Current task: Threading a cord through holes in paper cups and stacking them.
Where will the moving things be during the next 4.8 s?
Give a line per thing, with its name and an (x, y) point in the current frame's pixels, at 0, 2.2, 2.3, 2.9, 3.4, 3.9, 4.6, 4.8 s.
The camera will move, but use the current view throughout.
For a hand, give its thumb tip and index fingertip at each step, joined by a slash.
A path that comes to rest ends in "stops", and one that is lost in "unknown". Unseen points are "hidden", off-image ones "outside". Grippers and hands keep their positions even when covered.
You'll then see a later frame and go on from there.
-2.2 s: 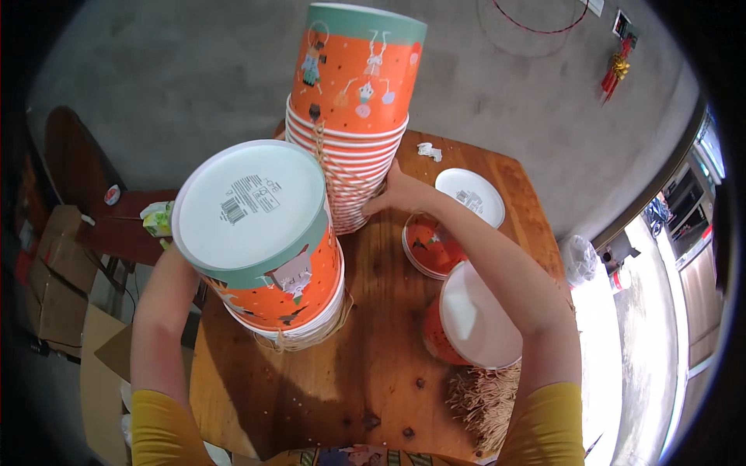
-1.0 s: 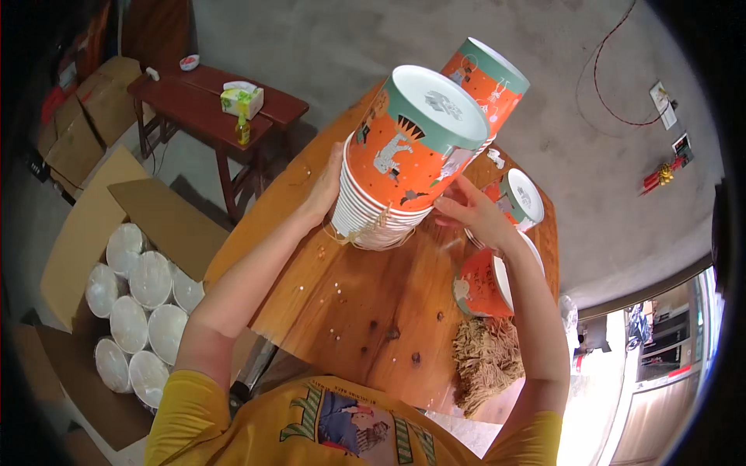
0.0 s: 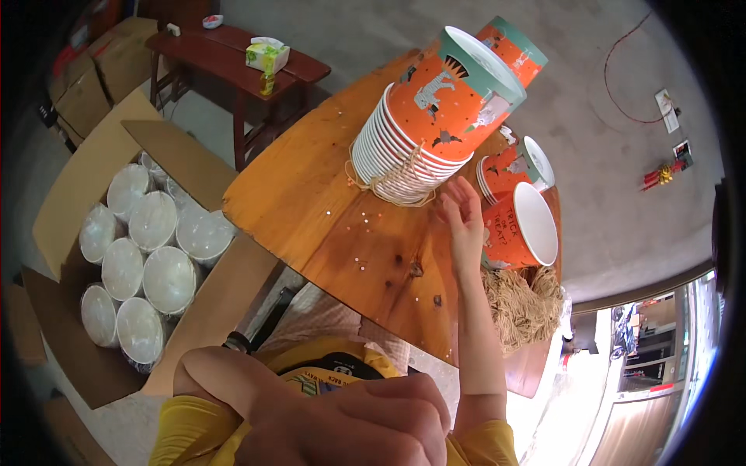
short stack of orange paper buckets: (441, 119) (441, 119) (441, 119) (432, 105) (440, 88) (510, 43) (454, 246) (448, 240)
orange paper bucket with cord: (457, 96) (457, 96) (457, 96) (449, 86) (458, 69) (525, 28) (484, 243) (473, 234)
left hand: outside (444, 462)/outside (429, 403)/(470, 385) (400, 151)/(378, 74) (410, 133)/(384, 56) (486, 76)/outside (401, 301)/(406, 204) (394, 290)/(395, 196)
right hand: (448, 199)/(459, 178) (446, 191)/(453, 178) (449, 191)/(455, 176) (431, 165)/(462, 131) (439, 146)/(469, 112) (505, 103)/(534, 76) (433, 312)/(438, 272) (446, 304)/(473, 251)

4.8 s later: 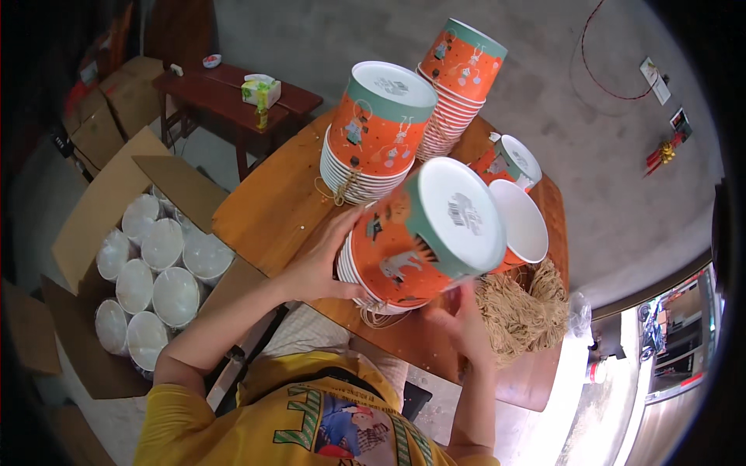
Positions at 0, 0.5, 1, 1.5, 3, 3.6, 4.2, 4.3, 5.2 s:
orange paper bucket with cord: (429, 233) (428, 233) (497, 184) (451, 84) (388, 107) (381, 113) stops
left hand: (365, 297)/(358, 207) (379, 294)/(373, 199) (348, 186)/(329, 134) (364, 186)/(331, 129) (357, 191)/(320, 134) (356, 191)/(323, 132) unknown
right hand: (421, 311)/(450, 256) (423, 299)/(477, 232) (529, 252)/(531, 206) (476, 113)/(509, 84) (405, 130)/(430, 80) (399, 140)/(427, 90) (396, 143)/(432, 94) stops

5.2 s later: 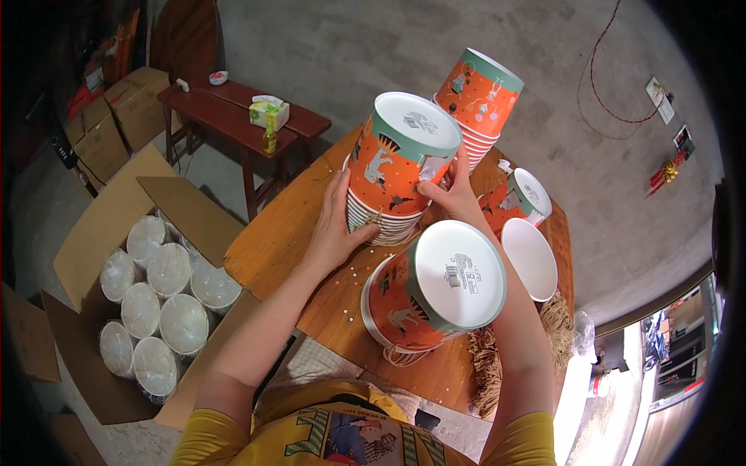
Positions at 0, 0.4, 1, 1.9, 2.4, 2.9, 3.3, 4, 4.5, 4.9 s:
short stack of orange paper buckets: (424, 295) (424, 295) (424, 295) (424, 295) (424, 295) (424, 295) (424, 295) (432, 296) (471, 286) (458, 276)
orange paper bucket with cord: (438, 284) (438, 284) (438, 284) (438, 284) (438, 284) (438, 284) (438, 284) (451, 282) (492, 267) (486, 260)
right hand: (419, 184)/(449, 134) (510, 227)/(512, 171) (458, 341)/(482, 262) (433, 207)/(450, 149) (425, 200)/(447, 150) (423, 199)/(444, 155) (437, 194)/(455, 151) (462, 339)/(476, 268) (510, 319)/(515, 260) (505, 313)/(517, 264)

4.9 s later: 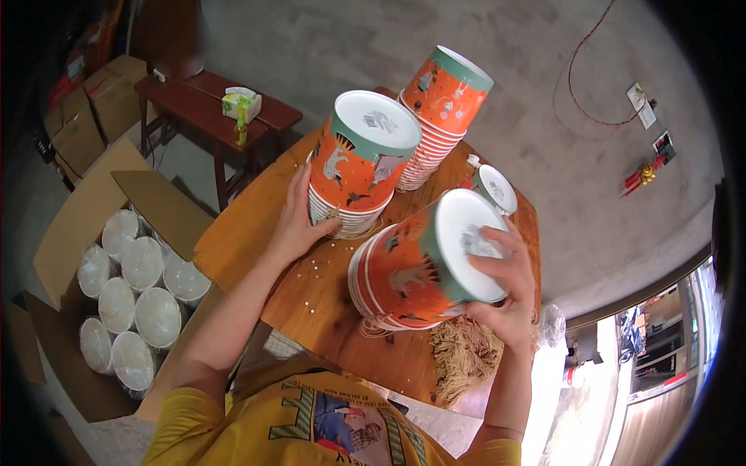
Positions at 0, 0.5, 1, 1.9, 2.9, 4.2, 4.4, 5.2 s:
short stack of orange paper buckets: (414, 270) (407, 267) (403, 255) (394, 255) (379, 272) (387, 267) stops
orange paper bucket with cord: (441, 256) (439, 252) (436, 237) (415, 239) (439, 227) (414, 107) (398, 105) (374, 129)
orange paper bucket with cord: hidden hidden hidden hidden (372, 280) (399, 254) stops
left hand: (337, 222)/(306, 163) (334, 221)/(303, 163) (327, 287)/(334, 271) (359, 305)/(360, 306) (358, 299)/(353, 291) (302, 223)/(296, 193) (308, 228)/(304, 195) (310, 229)/(306, 196)
right hand: (458, 309)/(472, 261) (473, 272)/(481, 240) (489, 234)/(489, 223) (427, 256)/(451, 231) (428, 263)/(464, 233) (461, 102)/(458, 79) (443, 104)/(442, 78) (415, 140)/(417, 125)

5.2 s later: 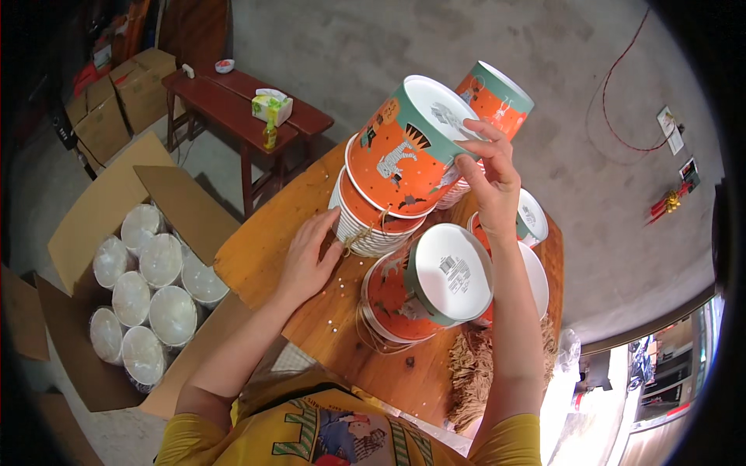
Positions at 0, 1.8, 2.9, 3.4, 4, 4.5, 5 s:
orange paper bucket with cord: (411, 147) (401, 159) (401, 163) stops
right hand: (456, 163)/(458, 148) (433, 167)/(447, 158) (431, 175)/(444, 165) (436, 174)/(446, 162) (464, 194)/(474, 172) (451, 324)/(462, 315) (462, 311)/(474, 304)

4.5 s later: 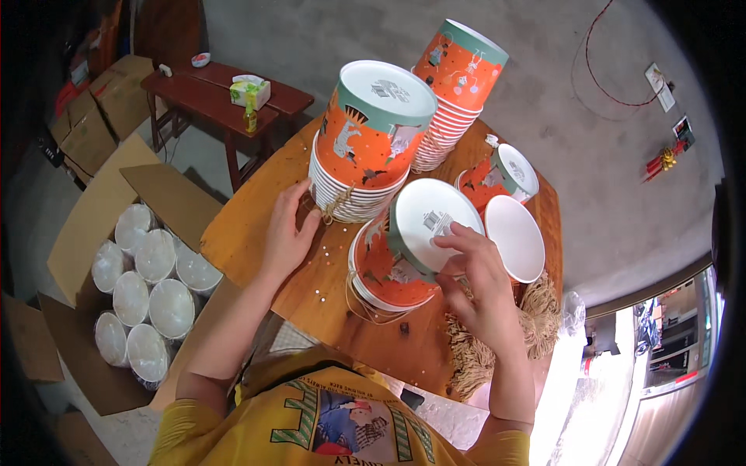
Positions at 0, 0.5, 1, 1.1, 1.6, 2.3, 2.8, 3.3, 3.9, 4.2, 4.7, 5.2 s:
short stack of orange paper buckets: (406, 254) (415, 257) (414, 252) (410, 253) (424, 251) (410, 270) (408, 270) (423, 244) stops
orange paper bucket with cord: (420, 241) (427, 243) (426, 240) (423, 241) (445, 233) (446, 237) (449, 237) (436, 245) (469, 221) (497, 147) (449, 83) (422, 68)
left hand: (318, 214)/(311, 187) (353, 269)/(351, 255) (367, 290)/(354, 261) (363, 286)/(351, 260) (352, 276)/(352, 256) (371, 302)/(374, 301) (364, 288)/(367, 264) (382, 302)/(391, 299) (407, 328)/(421, 323) (453, 299)/(463, 267) (413, 244)/(426, 204) (317, 155)/(321, 147)
right hand: (442, 285)/(452, 273) (452, 270)/(464, 260) (438, 279)/(449, 265) (437, 280)/(449, 265) (459, 271)/(474, 257) (464, 268)/(477, 255) (468, 264)/(483, 252) (437, 282)/(448, 273) (503, 267)/(519, 259) (563, 188)/(580, 181) (520, 82)/(526, 75) (479, 68)/(488, 59)

